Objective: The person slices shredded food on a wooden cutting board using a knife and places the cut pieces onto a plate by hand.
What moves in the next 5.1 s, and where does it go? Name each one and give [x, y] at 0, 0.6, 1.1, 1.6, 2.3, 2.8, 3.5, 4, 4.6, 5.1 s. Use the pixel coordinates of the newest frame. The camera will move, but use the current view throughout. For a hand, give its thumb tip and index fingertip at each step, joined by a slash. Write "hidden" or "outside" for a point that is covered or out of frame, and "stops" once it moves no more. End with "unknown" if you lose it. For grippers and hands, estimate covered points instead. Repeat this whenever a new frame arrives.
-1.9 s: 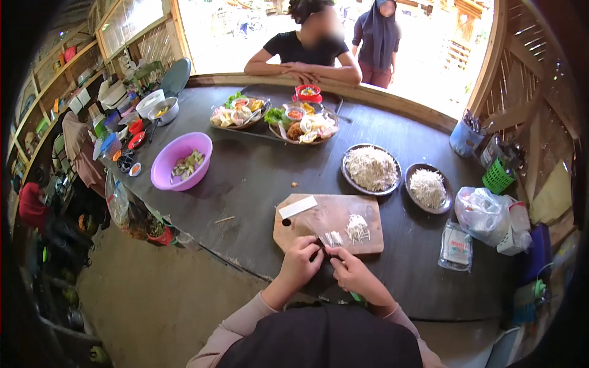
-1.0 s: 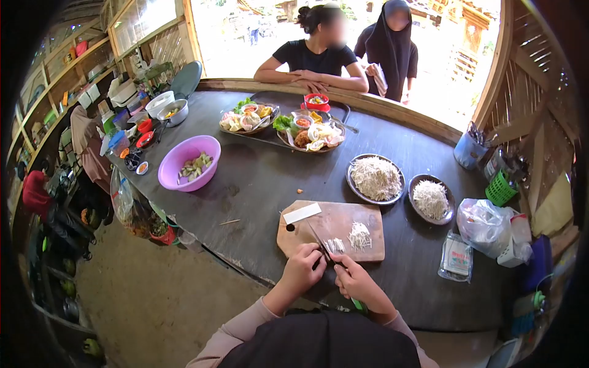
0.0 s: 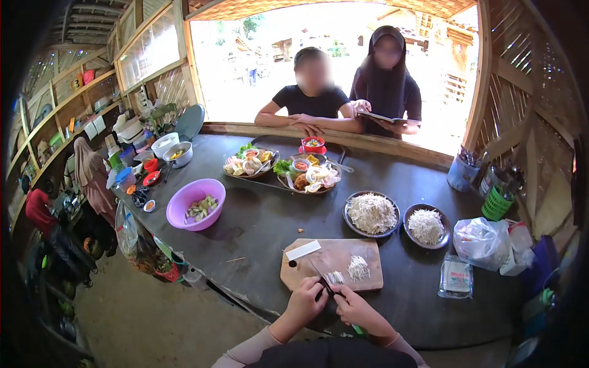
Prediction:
green-handled knife: [332, 293] [338, 289] [346, 286] [339, 294] [354, 292] [383, 279] [380, 281] stops
left hand: [327, 290]/[323, 287] [321, 286]/[320, 282] [304, 258]/[303, 253] [301, 252]/[301, 247] [307, 252]/[309, 240] [340, 283]/[340, 266] [365, 287]/[354, 259] [359, 282]/[356, 261] stops
right hand: [334, 298]/[328, 290] [338, 292]/[334, 281] [346, 290]/[342, 282] [341, 301]/[338, 292] [351, 295]/[351, 285] [383, 288]/[384, 277] [383, 287]/[378, 277] stops

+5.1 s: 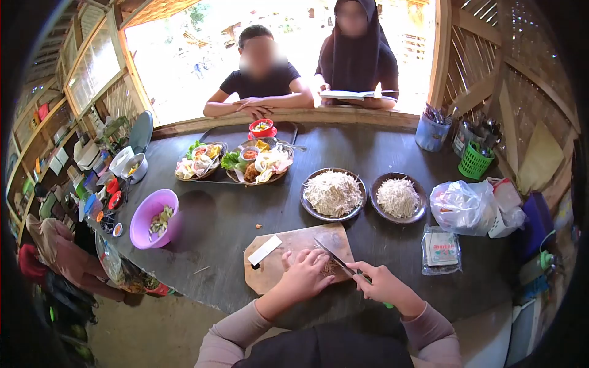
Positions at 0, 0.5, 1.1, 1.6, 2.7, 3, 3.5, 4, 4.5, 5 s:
green-handled knife: [348, 269] [343, 267] [355, 263] [354, 266] [353, 271] [351, 266] [369, 255] [433, 226] [424, 204] [414, 214]
bunch of white shredded food: [328, 262] [328, 262] [328, 262] [328, 262] [325, 259] [320, 258] [339, 233] [407, 193] [402, 195] [402, 195]
left hand: [332, 276]/[326, 254] [331, 278]/[325, 258] [316, 267]/[317, 250] [334, 285]/[325, 253] [334, 278]/[326, 247] [282, 236]/[288, 227] [314, 217]/[343, 217] [373, 179]/[391, 184] [388, 165]/[398, 170] [367, 171]/[378, 168]
right hand: [356, 275]/[349, 264] [351, 278]/[344, 265] [360, 268]/[355, 257] [360, 269]/[354, 260] [358, 273]/[349, 264] [359, 270]/[350, 262] [377, 258]/[368, 249] [436, 220]/[429, 213] [431, 220]/[427, 202] [422, 232]/[421, 210]

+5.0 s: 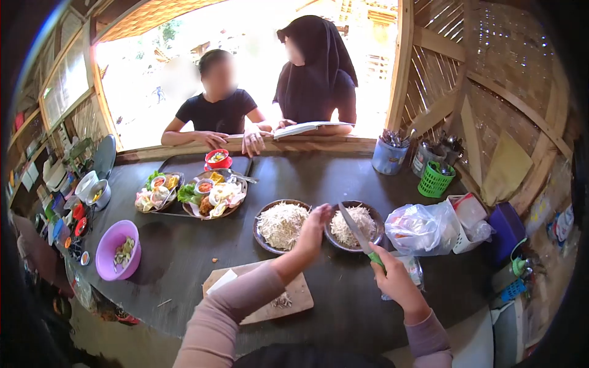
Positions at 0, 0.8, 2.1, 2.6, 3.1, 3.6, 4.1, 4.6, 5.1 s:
green-handled knife: [365, 246] [310, 291] [297, 311] [296, 307] [298, 296] [353, 253] [378, 224] [371, 233] [313, 284]
bunch of white shredded food: [282, 301] [282, 301] [273, 296] [270, 295] [273, 280] [329, 235] [359, 220] [351, 225] hidden
left hand: [316, 205]/[329, 200] [277, 318]/[269, 291] [288, 326]/[274, 293] [249, 294]/[244, 274] [249, 270]/[275, 264] [306, 226]/[327, 223] [338, 193]/[345, 195] [333, 200]/[342, 200] [261, 290]/[258, 273]
right hand: [375, 262]/[372, 241] [322, 301]/[315, 288] [305, 320]/[300, 307] [307, 316]/[300, 303] [310, 303]/[300, 292] [363, 259]/[356, 249] [386, 235]/[383, 223] [379, 248]/[378, 230] [325, 291]/[321, 280]

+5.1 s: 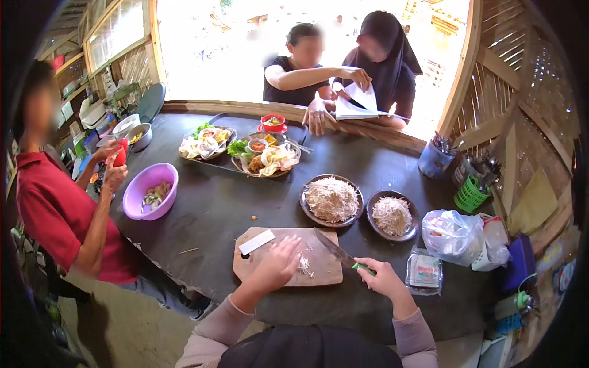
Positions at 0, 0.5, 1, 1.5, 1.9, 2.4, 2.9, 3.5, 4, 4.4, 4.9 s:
green-handled knife: [348, 259] [341, 269] [350, 274] [339, 287] [324, 287] [318, 289] [320, 286] [341, 273] [416, 239] [417, 224] [352, 265]
small bunch of white shredded food: [304, 266] [304, 266] [304, 266] [304, 266] [302, 265] [300, 264] [301, 263] [321, 245] [399, 212] [395, 212] hidden
left hand: [300, 254]/[300, 237] [295, 270]/[293, 242] [305, 291]/[305, 264] [307, 301]/[310, 274] [306, 301]/[298, 266] [312, 299]/[299, 263] [282, 270]/[277, 247] [299, 229]/[325, 233] [366, 196]/[383, 205] [371, 191]/[384, 200] [303, 236]/[306, 223]
right hand: [359, 269]/[356, 258] [356, 275]/[349, 266] [363, 285]/[358, 274] [347, 302]/[348, 289] [333, 302]/[333, 290] [327, 303]/[326, 291] [329, 298]/[328, 287] [352, 286]/[349, 274] [419, 246]/[417, 239] [418, 238]/[421, 226] [367, 281]/[364, 265]

